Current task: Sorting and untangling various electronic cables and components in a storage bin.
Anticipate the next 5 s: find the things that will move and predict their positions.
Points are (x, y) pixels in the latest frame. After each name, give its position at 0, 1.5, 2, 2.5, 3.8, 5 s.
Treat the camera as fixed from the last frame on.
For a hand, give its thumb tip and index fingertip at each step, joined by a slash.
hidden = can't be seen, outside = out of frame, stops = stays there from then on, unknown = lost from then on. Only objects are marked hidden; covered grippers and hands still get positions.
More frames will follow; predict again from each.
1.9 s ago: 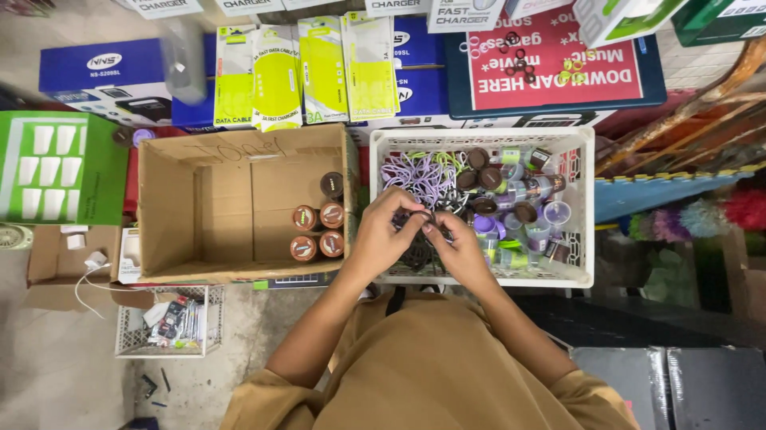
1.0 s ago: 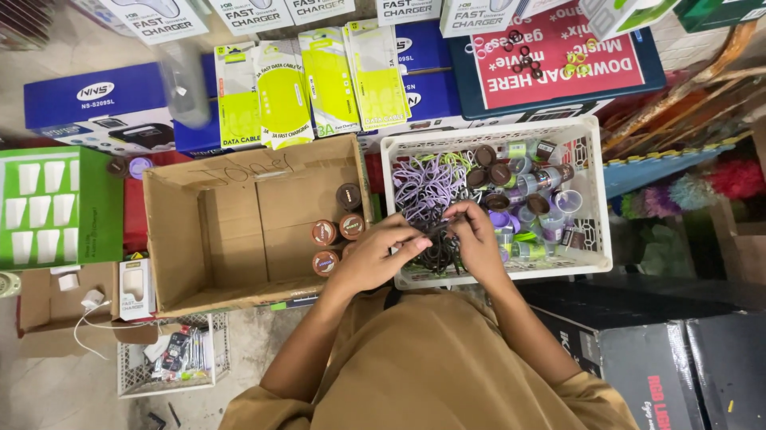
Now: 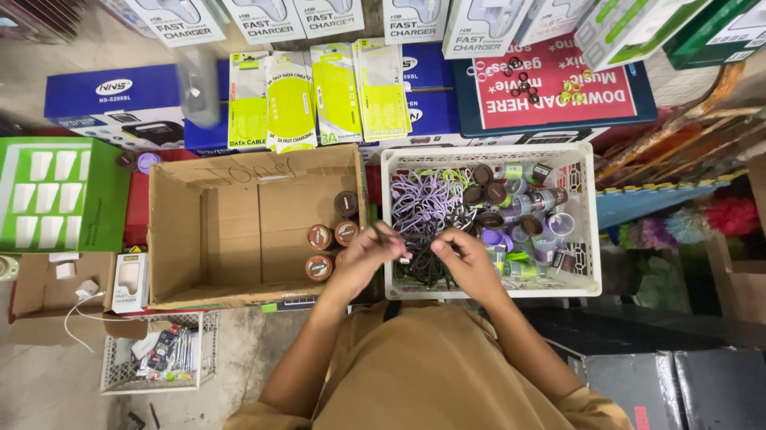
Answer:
black cable: (413, 247) (393, 227) (410, 248) (395, 251) (403, 246) (374, 219)
left hand: (397, 247)/(395, 245) (344, 225)/(335, 204) (389, 240)/(409, 242) (395, 253)/(391, 251) (379, 242)/(360, 250) (336, 215)/(324, 215)
right hand: (436, 245)/(439, 251) (457, 233)/(452, 232) (421, 243)/(420, 240) (405, 254)/(409, 254) (425, 241)/(422, 242) (452, 241)/(456, 244)

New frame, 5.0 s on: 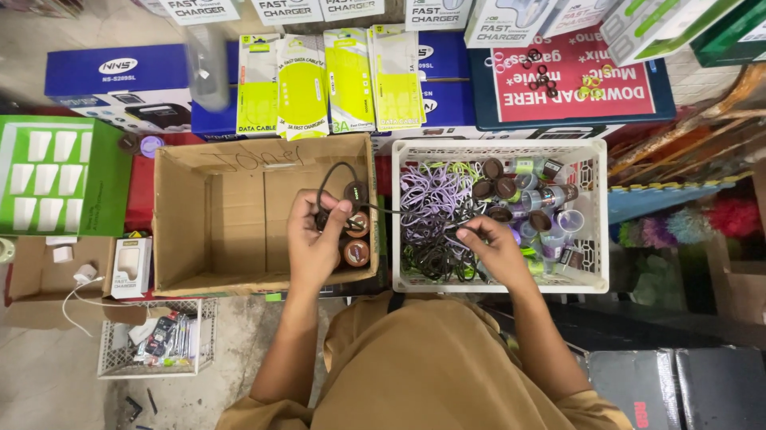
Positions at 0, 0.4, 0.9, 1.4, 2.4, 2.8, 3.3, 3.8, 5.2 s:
black cable: (383, 210) (438, 231) (454, 233) (434, 238) (378, 218) (384, 221) (417, 225) (477, 206) (467, 216)
left hand: (346, 205)/(334, 206) (392, 225)/(386, 220) (441, 261)/(430, 259) (426, 252)/(411, 227) (373, 232)/(374, 229) (371, 227)/(375, 224) (413, 248)/(410, 240) (456, 265)/(455, 261) (440, 266)/(449, 240)
right hand: (460, 234)/(464, 237) (532, 212)/(515, 222) (505, 214)/(486, 221) (475, 210)/(455, 223) (389, 226)/(388, 223) (401, 220)/(388, 217) (444, 202)/(429, 214) (521, 186)/(504, 199) (470, 192)/(478, 190)

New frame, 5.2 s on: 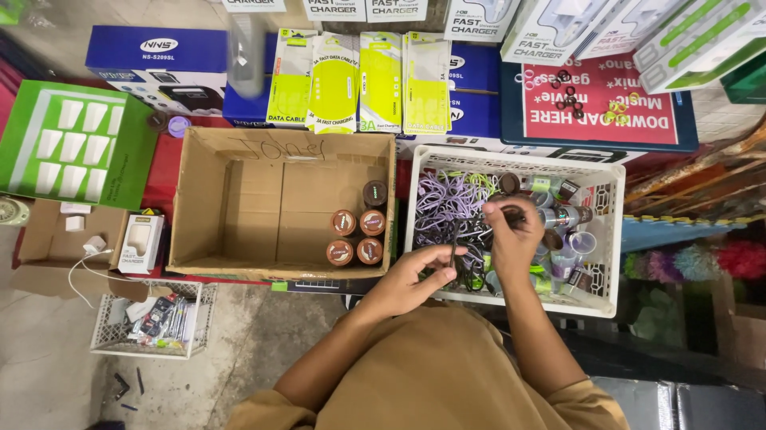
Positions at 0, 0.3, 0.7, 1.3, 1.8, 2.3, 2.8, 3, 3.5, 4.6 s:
black cable: (485, 229) (472, 233) (459, 240) (484, 231) (496, 238) (489, 232) (468, 231) (454, 226) (452, 233) (465, 234)
left hand: (453, 275)/(465, 250) (452, 274)/(452, 230) (453, 269)/(456, 219) (468, 276)/(469, 262) (461, 246)/(460, 237) (485, 256)/(483, 225) (463, 261)/(459, 223) (452, 253)/(432, 225) (440, 272)/(442, 265) (450, 268)/(453, 240)
right hand: (489, 206)/(498, 206) (478, 213)/(472, 203) (471, 212)/(452, 214) (494, 201)/(483, 198) (512, 210)/(503, 226) (490, 216)/(491, 215) (448, 232)/(453, 228) (443, 219)/(442, 223) (439, 228)/(432, 246) (457, 223)/(453, 228)

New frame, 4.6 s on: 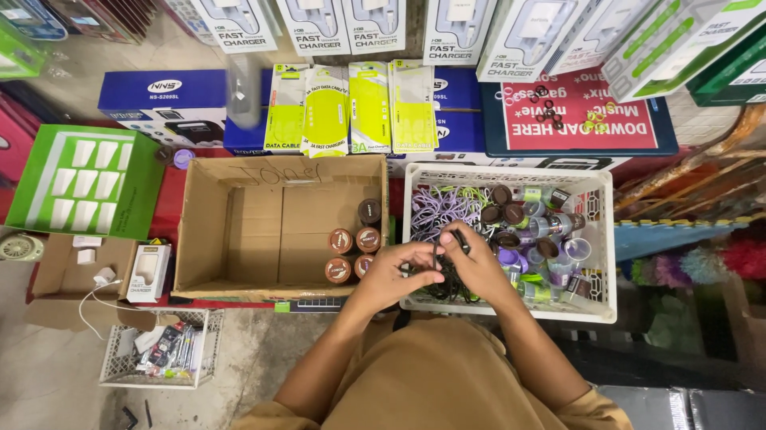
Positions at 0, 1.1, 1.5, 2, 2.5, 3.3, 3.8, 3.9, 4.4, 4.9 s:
black cable: (452, 245) (462, 234) (446, 240) (435, 239) (412, 246) (395, 238) (392, 230) (387, 230) (364, 230) (335, 233)
left hand: (440, 279)/(442, 251) (449, 278)/(451, 265) (430, 283)/(436, 274) (404, 271)/(406, 272) (383, 259)/(382, 256) (387, 260)/(369, 230) (374, 259)/(381, 247) (367, 256)/(375, 235) (338, 252)/(330, 212) (286, 214)/(277, 185)
right hand: (444, 235)/(442, 240) (451, 224)/(444, 230) (432, 225)/(430, 242) (417, 230)/(420, 248) (396, 236)/(399, 236) (378, 233)/(386, 237) (370, 222)/(374, 234) (366, 221)/(369, 234) (342, 218)/(344, 234) (318, 231)/(326, 233)

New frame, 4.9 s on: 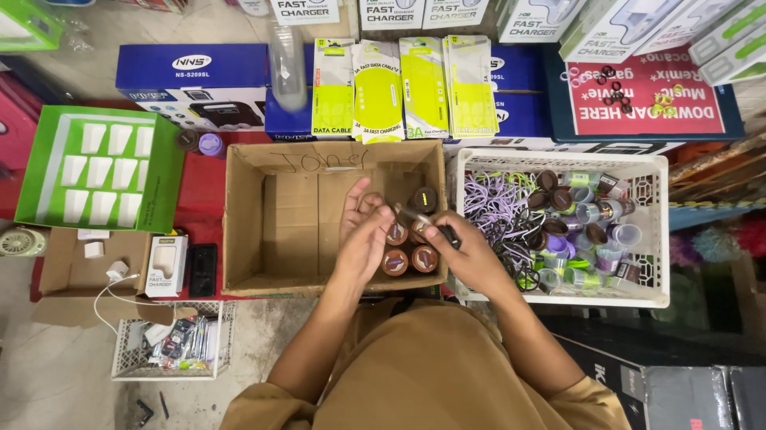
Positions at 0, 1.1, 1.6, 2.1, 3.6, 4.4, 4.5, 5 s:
black cable: (440, 232) (489, 236) (520, 232) (515, 239) (451, 248) (452, 255) (458, 251) (527, 246)
left hand: (384, 212)/(368, 180) (478, 253)/(478, 242) (505, 246)/(498, 221) (497, 233)/(481, 204) (440, 253)/(440, 245) (438, 272)/(438, 249) (448, 273)/(447, 249) (518, 255)/(512, 242)
right hand: (427, 231)/(430, 232) (476, 229)/(491, 217) (499, 237)/(503, 228) (510, 243)/(496, 234) (479, 229)/(445, 232) (474, 225)/(461, 236) (478, 224)/(465, 233) (545, 217)/(533, 228)

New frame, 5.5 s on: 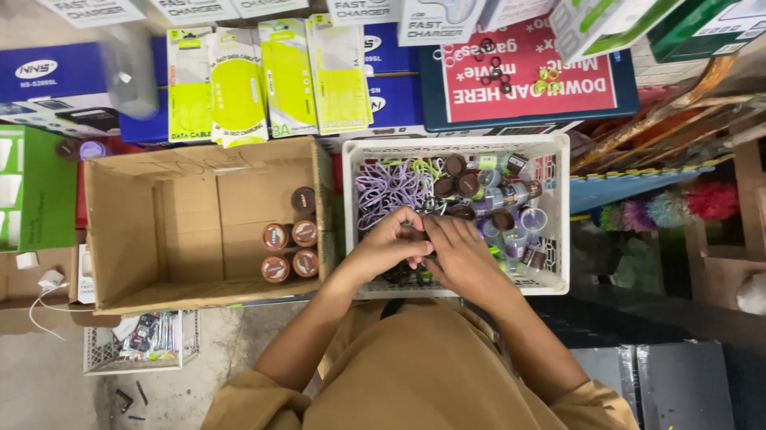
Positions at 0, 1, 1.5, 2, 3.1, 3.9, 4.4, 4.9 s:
black cable: (425, 239) (481, 232) (490, 230) (497, 208) (333, 249) (303, 262) (334, 267) (373, 255)
small black rubber band: hidden hidden (488, 66) (472, 201) (310, 251) (276, 268) (315, 279) (352, 276)
left hand: (428, 246)/(420, 231) (488, 91)/(489, 74) (491, 75)/(487, 77) (472, 202)/(474, 207) (309, 259)/(314, 254) (264, 273)/(266, 272) (308, 296)/(312, 291) (337, 284)/(352, 271)
right hand: (426, 262)/(423, 220) (469, 232)/(476, 225) (476, 234)/(478, 228) (480, 208)/(475, 197) (310, 253)/(319, 250) (284, 272)/(288, 264) (323, 267)/(315, 258) (351, 281)/(355, 252)

